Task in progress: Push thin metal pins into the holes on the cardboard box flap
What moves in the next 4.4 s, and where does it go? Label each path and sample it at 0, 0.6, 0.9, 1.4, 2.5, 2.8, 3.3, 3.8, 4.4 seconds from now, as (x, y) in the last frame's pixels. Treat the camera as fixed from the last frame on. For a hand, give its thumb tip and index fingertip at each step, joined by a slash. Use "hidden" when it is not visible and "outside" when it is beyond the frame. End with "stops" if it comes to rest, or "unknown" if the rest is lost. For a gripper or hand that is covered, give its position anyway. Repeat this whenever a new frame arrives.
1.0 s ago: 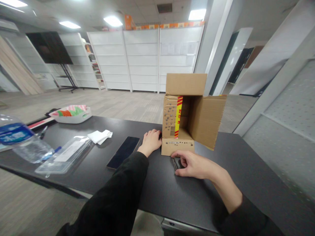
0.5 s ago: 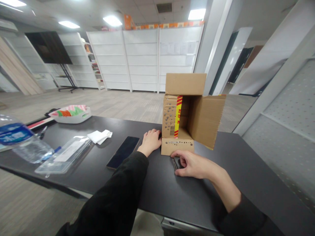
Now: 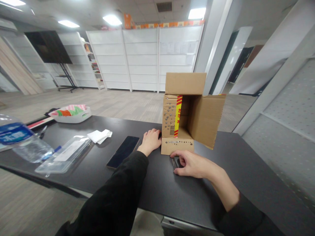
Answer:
thin metal pin: hidden hidden hidden (173, 155) (180, 141) (179, 141) stops
left hand: (161, 137)/(161, 135) (161, 136)/(161, 135) (162, 136)/(161, 135) (161, 136)/(161, 135) (161, 136)/(161, 135) (162, 136)/(160, 135) (162, 136)/(160, 135) (160, 136)/(160, 133) (141, 145)/(137, 136)
right hand: (177, 173)/(171, 159) (174, 167)/(170, 161) (174, 162)/(170, 162) (174, 151)/(172, 156) (184, 138)/(180, 140) (183, 139)/(179, 140) (181, 141)/(178, 141) stops

